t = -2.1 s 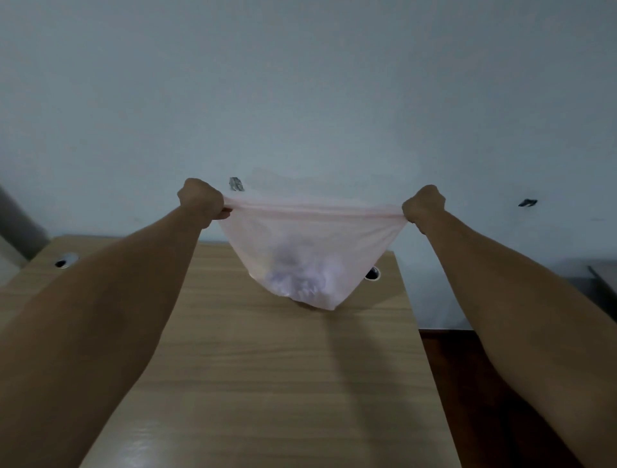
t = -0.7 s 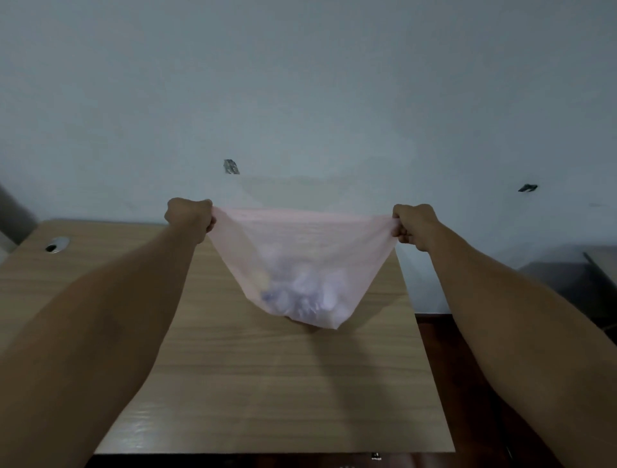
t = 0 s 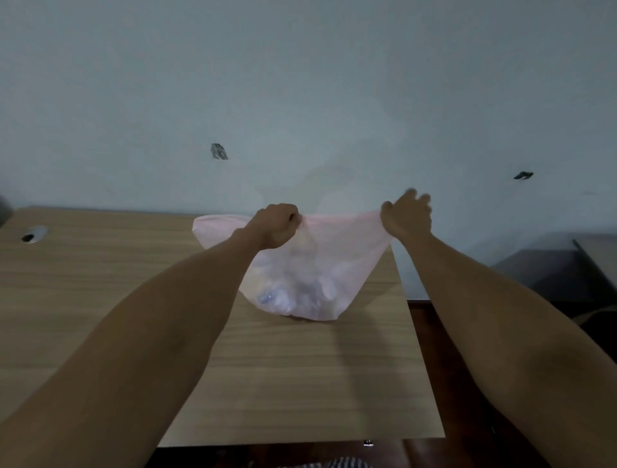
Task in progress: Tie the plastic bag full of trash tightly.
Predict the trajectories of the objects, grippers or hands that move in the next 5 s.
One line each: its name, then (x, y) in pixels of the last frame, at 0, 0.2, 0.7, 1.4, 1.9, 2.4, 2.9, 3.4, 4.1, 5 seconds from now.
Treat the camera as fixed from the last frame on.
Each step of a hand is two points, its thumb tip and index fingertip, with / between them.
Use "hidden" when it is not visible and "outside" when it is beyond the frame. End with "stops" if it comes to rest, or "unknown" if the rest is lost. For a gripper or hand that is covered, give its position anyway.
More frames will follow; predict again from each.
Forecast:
pink plastic trash bag: (304, 268) (304, 265) (301, 270) (299, 270) (301, 274) (303, 279) (302, 279) (305, 281) (305, 282) (299, 286)
left hand: (297, 215)/(290, 226) (298, 209)/(291, 223) (290, 222)/(283, 230) (288, 224)/(280, 238) (294, 235)/(284, 251) (283, 254)/(279, 259) (294, 257)/(288, 249) (298, 260)/(297, 265) (306, 265)/(296, 268) (298, 255)/(297, 253)
right hand: (393, 208)/(405, 207) (326, 221)/(320, 210) (312, 225)/(312, 222) (314, 244)/(316, 238) (310, 242)/(313, 235) (316, 239)/(317, 248) (317, 246)/(319, 256) (336, 274)/(356, 265) (313, 253)/(314, 236) (302, 260)/(325, 239)

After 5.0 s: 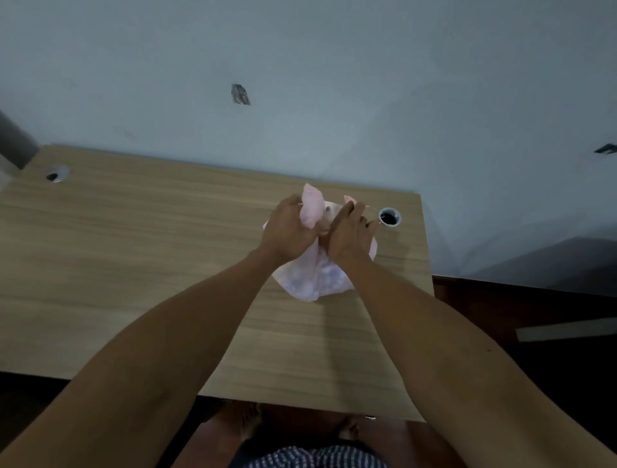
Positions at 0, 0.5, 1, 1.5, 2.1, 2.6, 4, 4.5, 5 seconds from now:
pink plastic trash bag: (316, 256) (321, 260) (341, 262) (337, 268) (332, 277) (332, 269) (318, 254) (328, 264) (328, 266)
left hand: (317, 223)/(316, 221) (319, 207)/(311, 203) (323, 203)/(330, 201) (325, 201)/(341, 208) (319, 202)/(325, 204) (335, 204)/(354, 209) (283, 204)/(278, 224) (308, 204)/(305, 215) (325, 215)/(329, 219)
right hand: (322, 228)/(350, 206) (347, 218)/(345, 189) (358, 195)/(351, 197) (352, 201)/(346, 205) (325, 210)/(326, 206) (345, 203)/(351, 208) (353, 248)/(356, 252) (337, 212)/(337, 218) (349, 215)/(348, 217)

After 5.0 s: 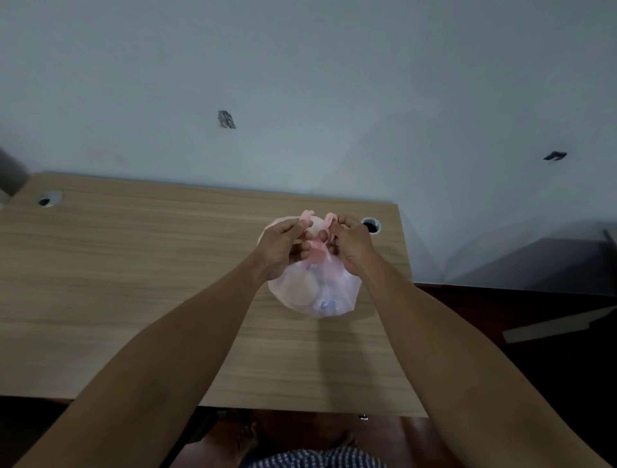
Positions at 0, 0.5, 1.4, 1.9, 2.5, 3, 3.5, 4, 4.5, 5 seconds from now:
pink plastic trash bag: (313, 270) (314, 272) (313, 278) (313, 281) (317, 283) (305, 270) (301, 268) (294, 260) (287, 254) (239, 234)
left hand: (307, 222)/(312, 226) (308, 223)/(315, 228) (310, 233)/(308, 237) (306, 229)/(304, 238) (312, 242)/(306, 246) (300, 229)/(296, 231) (285, 225)/(280, 231) (276, 237)/(251, 236) (264, 231)/(251, 230) (211, 216)/(210, 225)
right hand: (330, 222)/(329, 224) (326, 234)/(322, 228) (318, 240)/(324, 231) (322, 234)/(324, 235) (324, 240)/(323, 240) (337, 240)/(330, 236) (316, 238)/(324, 245) (314, 252)/(330, 243) (310, 247)/(329, 232) (270, 234)/(282, 222)

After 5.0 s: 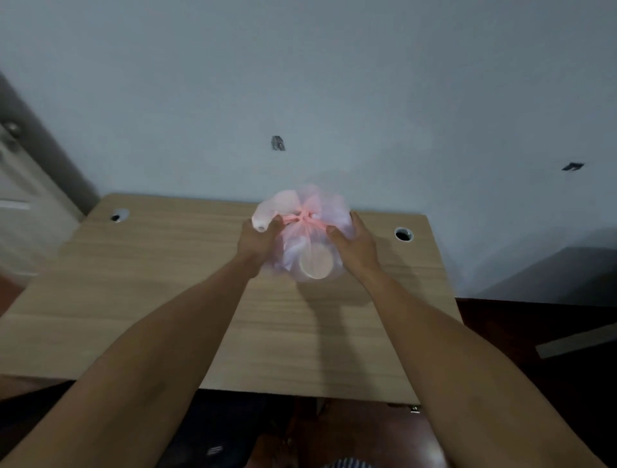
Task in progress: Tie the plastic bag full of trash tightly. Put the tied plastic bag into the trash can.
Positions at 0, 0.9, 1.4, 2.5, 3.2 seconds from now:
pink plastic trash bag: (305, 234) outside outside hidden hidden
left hand: (283, 217)/(279, 226) outside unknown
right hand: (332, 232)/(340, 223) outside/(8, 237) outside unknown

